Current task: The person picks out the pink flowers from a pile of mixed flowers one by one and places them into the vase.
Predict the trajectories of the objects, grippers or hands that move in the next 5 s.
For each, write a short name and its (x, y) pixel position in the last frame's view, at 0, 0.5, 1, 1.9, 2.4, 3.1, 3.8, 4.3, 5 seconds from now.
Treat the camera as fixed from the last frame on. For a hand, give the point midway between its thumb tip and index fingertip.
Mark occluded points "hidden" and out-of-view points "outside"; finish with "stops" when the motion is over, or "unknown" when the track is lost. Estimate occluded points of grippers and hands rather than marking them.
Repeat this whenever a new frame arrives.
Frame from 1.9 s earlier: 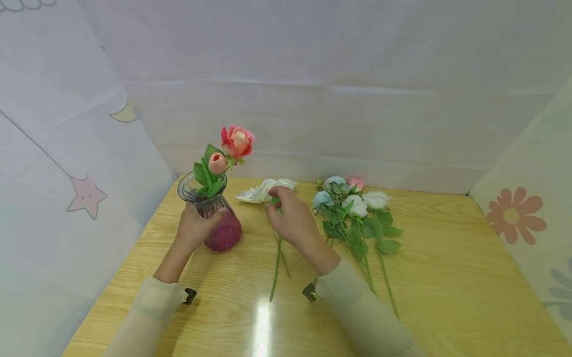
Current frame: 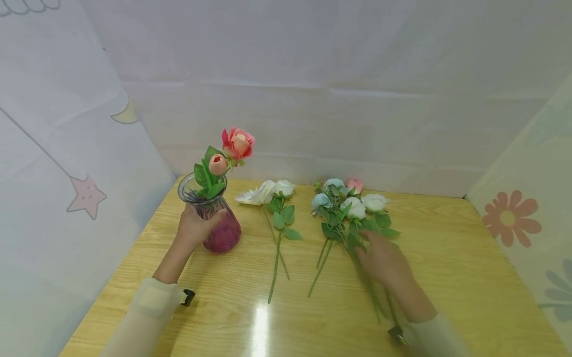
white rose: (374, 202) (374, 202) (375, 202) (381, 202) (393, 199) (397, 201) (402, 202) stops
right hand: (365, 241) (383, 254) (390, 266) (401, 279) (414, 277) (413, 270) (377, 278) (377, 282) (384, 277)

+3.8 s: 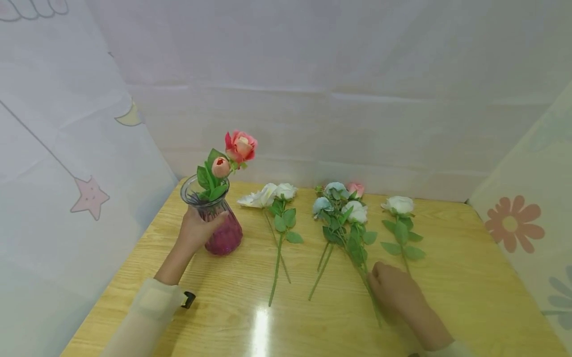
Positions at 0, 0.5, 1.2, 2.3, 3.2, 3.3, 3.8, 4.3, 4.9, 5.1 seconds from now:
light blue flower stem: (330, 199) (328, 199) (331, 198) (361, 174) (383, 196) (382, 198) stops
right hand: (378, 282) (378, 286) (385, 281) (402, 270) (417, 288) (418, 290) (400, 278) (354, 273) (341, 271) (339, 271)

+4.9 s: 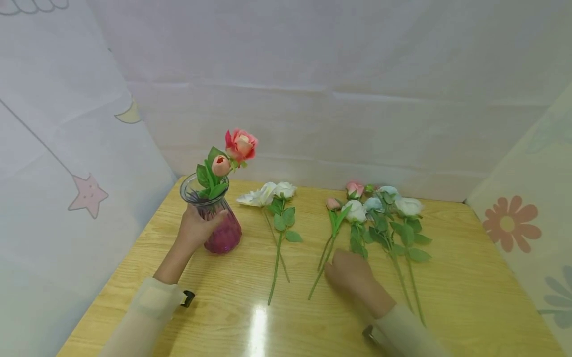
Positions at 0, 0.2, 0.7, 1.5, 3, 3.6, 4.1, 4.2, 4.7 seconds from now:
pink tulip: (333, 204) (333, 204) (332, 204) (314, 202) (322, 179) (346, 157) (347, 143) (345, 137) (337, 120)
right hand: (340, 270) (339, 270) (335, 268) (341, 262) (330, 231) (319, 223) (308, 214) (306, 211) (294, 204)

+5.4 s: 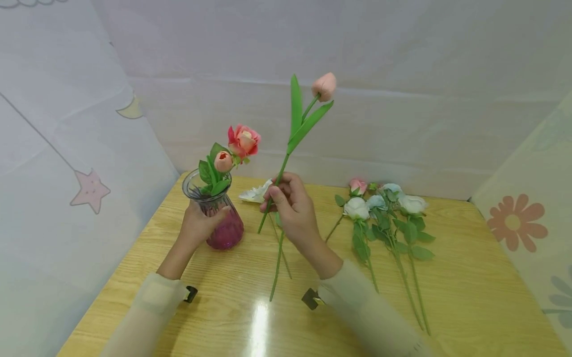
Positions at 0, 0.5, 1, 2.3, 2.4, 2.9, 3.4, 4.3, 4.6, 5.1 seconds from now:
pink tulip: (324, 87) (308, 69) (306, 56) (270, 65) (266, 66) (262, 89) (258, 112) (217, 149) (218, 153) (217, 157)
right hand: (276, 186) (259, 173) (243, 157) (215, 160) (215, 162) (209, 171) (208, 175) (203, 179) (204, 179) (207, 176)

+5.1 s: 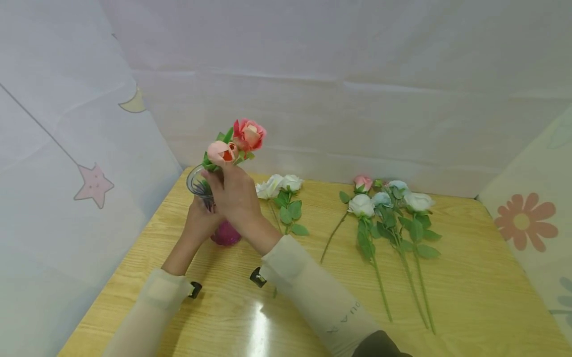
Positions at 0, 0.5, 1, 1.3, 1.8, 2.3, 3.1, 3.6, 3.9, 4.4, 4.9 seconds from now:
pink tulip: (222, 153) (217, 168) (227, 177) stops
right hand: (211, 172) (218, 166) (232, 173) (245, 176) (277, 185) (304, 201) (331, 220) (338, 238) (337, 242) (338, 239) (341, 239)

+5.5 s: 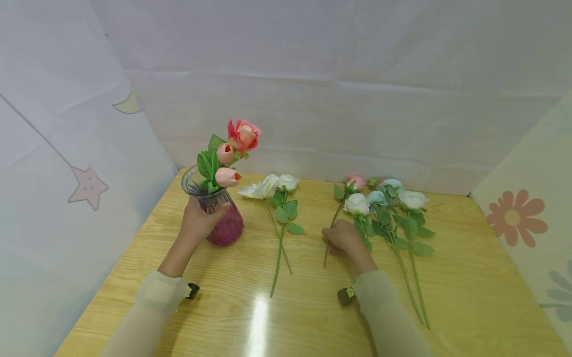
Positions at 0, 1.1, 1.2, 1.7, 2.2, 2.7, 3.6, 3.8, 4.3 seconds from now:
pink rosebud: (356, 181) (354, 173) (354, 168) (354, 140) (362, 128) (375, 124) (385, 101) (383, 101) (372, 107)
right hand: (334, 238) (329, 220) (328, 219) (323, 209) (320, 203) (308, 198) (274, 186) (266, 184) (243, 174)

